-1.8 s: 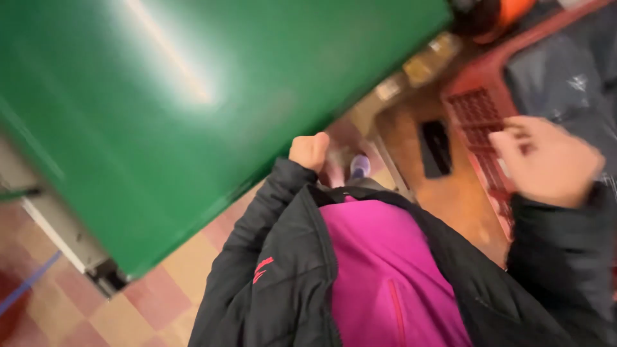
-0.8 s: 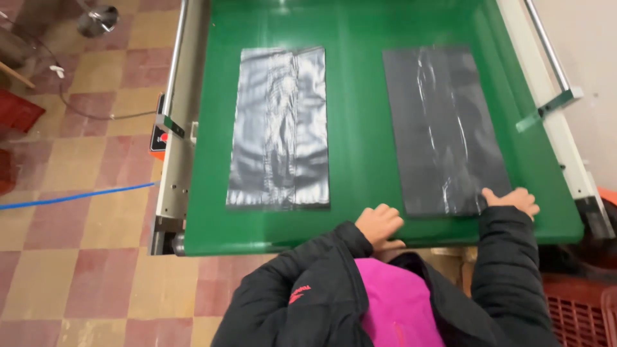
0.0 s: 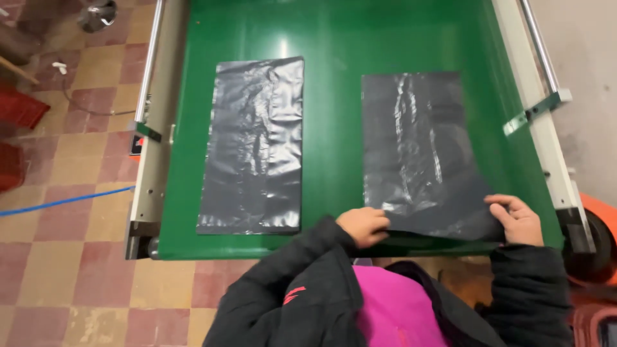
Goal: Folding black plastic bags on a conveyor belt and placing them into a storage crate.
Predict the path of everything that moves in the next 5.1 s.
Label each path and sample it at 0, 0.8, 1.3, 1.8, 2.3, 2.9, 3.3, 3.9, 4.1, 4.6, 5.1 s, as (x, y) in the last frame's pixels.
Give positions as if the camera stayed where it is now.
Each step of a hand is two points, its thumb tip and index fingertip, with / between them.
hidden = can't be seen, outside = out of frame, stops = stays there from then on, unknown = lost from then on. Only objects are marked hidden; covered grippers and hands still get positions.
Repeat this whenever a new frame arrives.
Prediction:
black plastic bag: (422, 156) (405, 191) (405, 183) (402, 184) (411, 195) (406, 206) (432, 204) stops
black plastic bag: (254, 147) (254, 147) (254, 147) (254, 147) (254, 147) (254, 147) (254, 147) (245, 211) (269, 203) (299, 183) (297, 176)
left hand: (383, 235)/(383, 227) (349, 162)/(344, 156) (344, 179)/(367, 184) (349, 216)/(339, 193) (382, 223)/(379, 225) (382, 196)/(371, 192) (290, 265)/(271, 234) (252, 268)/(250, 263) (254, 227)/(254, 222) (279, 144)/(272, 143) (302, 160)/(309, 164)
right hand: (496, 203)/(503, 195) (428, 172)/(441, 152) (426, 174)/(427, 168) (429, 224)/(424, 218) (387, 246)/(381, 234) (425, 234)/(421, 229) (323, 244)/(318, 230) (338, 265)/(334, 261) (368, 229)/(365, 222) (345, 149)/(349, 141) (337, 149)/(339, 141)

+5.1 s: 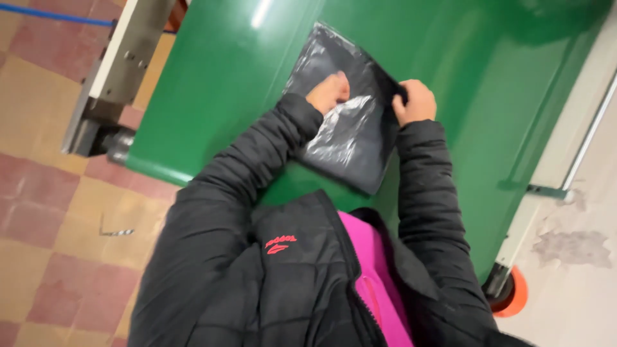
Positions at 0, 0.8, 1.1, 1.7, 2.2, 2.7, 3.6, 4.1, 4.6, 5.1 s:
black plastic bag: (451, 195) (451, 195) (451, 195) (451, 195) (451, 195) (405, 164) (422, 270) (428, 307) hidden hidden
black plastic bag: (345, 111) (339, 108) (344, 102) (372, 135) (389, 151) (417, 154) (451, 274) (466, 325) hidden hidden
left hand: (339, 82)/(340, 88) (300, 128)/(303, 118) (313, 128)/(312, 124) (345, 144)/(344, 147) (376, 131)/(377, 121) (411, 129)/(406, 114) (489, 275)/(515, 277) (438, 233)/(447, 229) (416, 232)/(401, 228) (402, 227)/(391, 223)
right hand: (394, 95)/(402, 87) (355, 135)/(364, 111) (332, 124)/(342, 94) (349, 172)/(348, 157) (379, 162)/(386, 155) (429, 155)/(453, 157) unknown

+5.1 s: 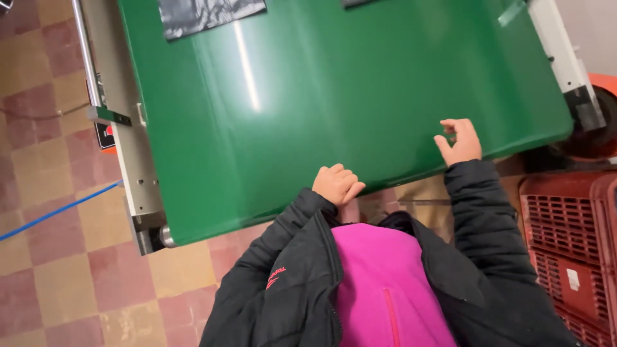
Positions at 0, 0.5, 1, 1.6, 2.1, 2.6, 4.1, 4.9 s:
black plastic bag: (357, 3) (357, 3) (423, 90) (423, 96) (406, 108) (409, 101) (429, 102) (422, 123)
black plastic bag: (210, 13) (210, 13) (210, 13) (210, 13) (210, 13) (210, 13) (210, 13) (228, 154)
left hand: (363, 185)/(350, 188) (388, 187)/(387, 168) (423, 164)/(415, 136) (373, 106)/(372, 102) (357, 62)/(349, 60) (361, 81)/(389, 82) (401, 94)/(386, 91) (273, 194)/(267, 189)
right hand: (437, 137)/(442, 124) (471, 116)/(492, 104) (475, 109)/(490, 107) (514, 96)/(478, 96) (445, 57)/(450, 67) unknown

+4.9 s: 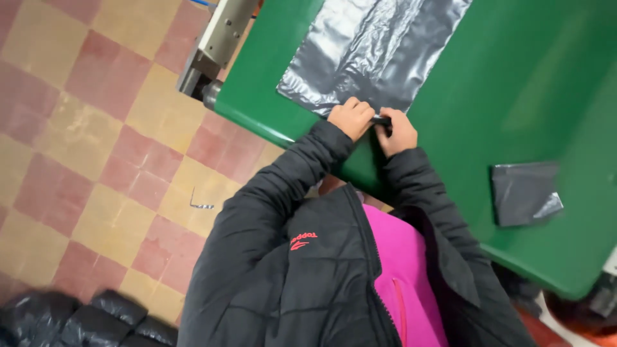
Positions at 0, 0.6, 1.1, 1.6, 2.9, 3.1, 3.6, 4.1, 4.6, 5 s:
black plastic bag: (526, 194) (526, 194) (526, 194) (526, 194) (526, 194) (526, 194) (484, 147) (534, 160) (548, 334) (460, 293)
black plastic bag: (376, 50) (401, 89) (400, 86) (403, 92) (437, 118) (470, 141) (494, 140) (532, 150) (568, 339) (470, 295)
left hand: (365, 124)/(368, 115) (387, 12)/(384, 10) (395, 1)/outside (337, 30)/(370, 45) (444, 102)/(438, 81) (470, 120)/(469, 107) (514, 118)/(504, 104) (526, 135)/(541, 127) (579, 219)/(615, 221) (530, 181)/(529, 171)
right hand: (373, 133)/(385, 111) (480, 84)/(486, 79) (450, 59)/(474, 42) (449, 112)/(450, 106) (428, 138)/(428, 141) (476, 152)/(489, 155) (517, 145)/(519, 156) (545, 152)/(607, 150) outside (466, 303)/(466, 305)

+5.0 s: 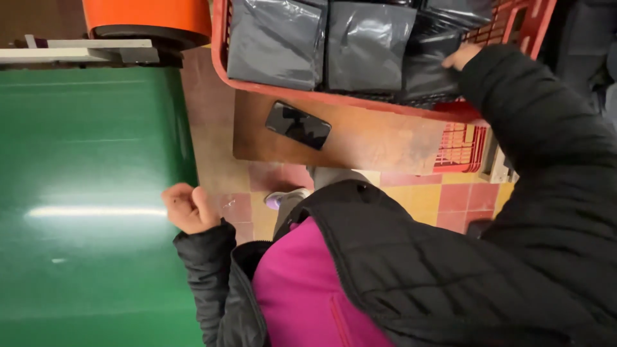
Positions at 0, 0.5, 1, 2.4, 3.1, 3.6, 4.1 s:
black plastic bag: (431, 66) (465, 55) hidden hidden hidden hidden hidden
black plastic bag: (433, 56) (463, 45) hidden hidden hidden hidden hidden
black plastic bag: hidden hidden hidden (118, 129) (10, 206) (90, 136) (41, 153)
left hand: (197, 187)/(189, 187) (195, 207)/(200, 218) (192, 230)/(199, 244) (244, 155)/(203, 144) (100, 178)/(98, 175) (97, 142)/(96, 146) (112, 158)/(135, 125)
right hand: (443, 62)/(451, 54) (436, 78)/(442, 67) (226, 166)/(224, 154) (249, 40)/(257, 13) (168, 60)/(147, 56) unknown

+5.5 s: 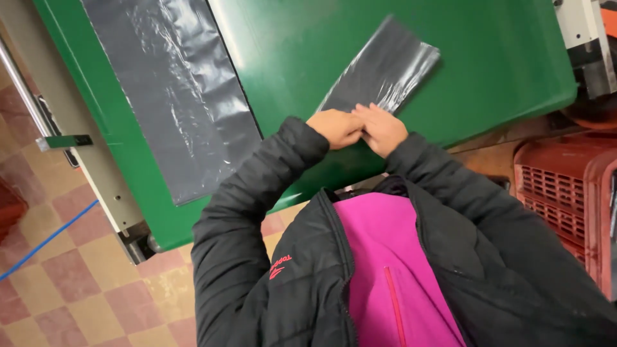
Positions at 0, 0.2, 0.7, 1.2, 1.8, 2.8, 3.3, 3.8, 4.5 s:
black plastic bag: (174, 92) (174, 92) (174, 92) (226, 114) (280, 107) (284, 91) (272, 103) (301, 96) (351, 82)
left hand: (356, 124)/(354, 119) (347, 68)/(353, 87) (331, 90)/(313, 78) (263, 164)/(250, 149) (203, 138)/(203, 131) (195, 76)/(230, 67) (205, 131)/(190, 110) (259, 101)/(269, 113) (320, 89)/(311, 79)
right hand: (362, 134)/(357, 112) (389, 105)/(388, 98) (410, 81)/(413, 82) (260, 163)/(247, 135) (318, 112)/(317, 105) unknown

